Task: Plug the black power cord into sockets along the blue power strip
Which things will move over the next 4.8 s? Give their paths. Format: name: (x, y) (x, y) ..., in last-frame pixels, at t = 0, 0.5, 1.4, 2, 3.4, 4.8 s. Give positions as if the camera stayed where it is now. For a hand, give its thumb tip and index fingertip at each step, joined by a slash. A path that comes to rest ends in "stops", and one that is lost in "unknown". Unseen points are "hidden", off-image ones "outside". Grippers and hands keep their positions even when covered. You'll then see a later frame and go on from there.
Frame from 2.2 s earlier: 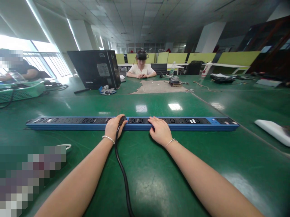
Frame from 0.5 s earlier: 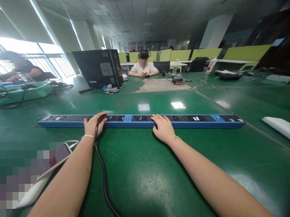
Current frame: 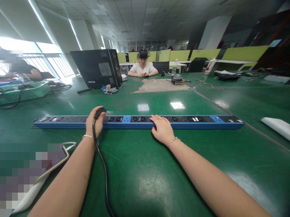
black power cord with plug: (102, 159) (118, 161) (118, 161) (141, 158) (148, 161) (210, 165)
left hand: (106, 113)/(104, 108) (126, 118)/(127, 113) (127, 120)/(128, 115) (149, 117)/(148, 112) (148, 120)/(150, 115) (152, 125)/(148, 115)
right hand: (154, 127)/(150, 119) (154, 127)/(149, 119) (162, 126)/(160, 115) (161, 125)/(160, 115) (152, 124)/(148, 114) (191, 114)/(188, 110)

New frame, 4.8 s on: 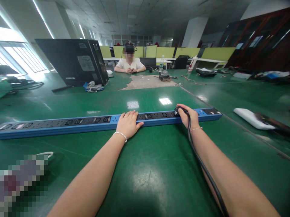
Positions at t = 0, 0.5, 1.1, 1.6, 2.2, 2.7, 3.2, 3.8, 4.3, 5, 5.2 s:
black power cord with plug: (197, 155) (190, 157) (188, 161) (219, 159) (218, 157) (217, 159) (214, 161) (230, 160) (224, 161) (222, 160) (220, 160)
right hand: (179, 109)/(176, 105) (173, 113)/(170, 109) (173, 114)/(170, 109) (201, 109)/(200, 105) (198, 109)/(196, 106) (199, 110)/(197, 106) (196, 112)/(193, 108) (213, 108)/(211, 104) (203, 111)/(201, 107) (207, 108)/(205, 105) (202, 109)/(200, 106)

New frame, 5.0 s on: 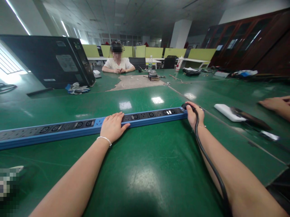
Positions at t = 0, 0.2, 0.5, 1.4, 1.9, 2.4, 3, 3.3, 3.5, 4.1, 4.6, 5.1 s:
black power cord with plug: (204, 153) (203, 153) (201, 153) (197, 153) (183, 154) (179, 153) (174, 158) (174, 157) (174, 157) (167, 156) (150, 155) (139, 156)
right hand: (190, 105)/(188, 102) (186, 107)/(184, 104) (182, 107)/(181, 104) (184, 107)/(183, 104) (162, 108)/(161, 105) (161, 109)/(160, 106) (159, 113)/(158, 108) (159, 113)/(158, 108) (161, 111)/(159, 106) (149, 113)/(148, 108) (128, 113)/(128, 109) (123, 113)/(124, 111)

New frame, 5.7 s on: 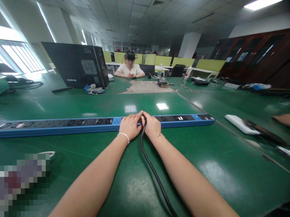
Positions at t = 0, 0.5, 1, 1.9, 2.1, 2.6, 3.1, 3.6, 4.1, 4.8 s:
black power cord with plug: (147, 160) (145, 159) (145, 161) (143, 157) (143, 153) (116, 160) (113, 160) (114, 162) (117, 159) (88, 167)
left hand: (141, 124)/(142, 112) (140, 123)/(139, 110) (141, 125)/(141, 115) (142, 117)/(141, 112) (140, 111)/(138, 106) (119, 118)/(118, 115) (118, 121)/(117, 117) (118, 122)/(117, 117) (106, 112)/(101, 108) (88, 119)/(88, 115)
right hand: (142, 117)/(143, 113) (141, 119)/(139, 114) (144, 126)/(142, 116) (146, 127)/(144, 115) (146, 127)/(142, 118) stops

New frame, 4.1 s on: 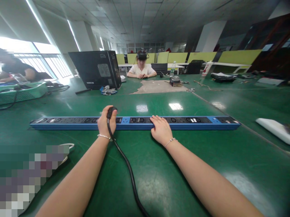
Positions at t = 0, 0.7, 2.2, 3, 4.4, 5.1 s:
black power cord with plug: (124, 157) (99, 161) (96, 158) (115, 160) (140, 158) (145, 158)
left hand: (115, 112)/(112, 107) (101, 117)/(101, 113) (99, 113)/(96, 107) (127, 120)/(127, 116) (150, 118)/(149, 113) (152, 119)/(150, 115)

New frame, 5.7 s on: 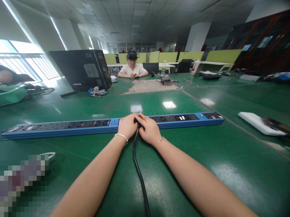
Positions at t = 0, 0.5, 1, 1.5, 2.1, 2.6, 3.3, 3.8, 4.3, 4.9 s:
black power cord with plug: (136, 162) (136, 161) (137, 162) (139, 163) (139, 162) (139, 163) (139, 161) (139, 161) (145, 159) (196, 158)
left hand: (137, 120)/(139, 117) (136, 121)/(138, 117) (135, 122)/(138, 117) (137, 123)/(138, 118) (136, 121)/(138, 115) (137, 122)/(138, 115) (137, 122)/(139, 117) (137, 122)/(138, 116) (139, 124)/(138, 117) (144, 126)/(138, 116)
right hand: (142, 127)/(135, 116) (138, 127)/(136, 116) (136, 123)/(135, 117) (138, 124)/(135, 117) (138, 121)/(137, 115) (137, 121)/(138, 118) (137, 119)/(138, 118) (137, 119)/(138, 118) (139, 116)/(140, 111) (176, 111)/(173, 112)

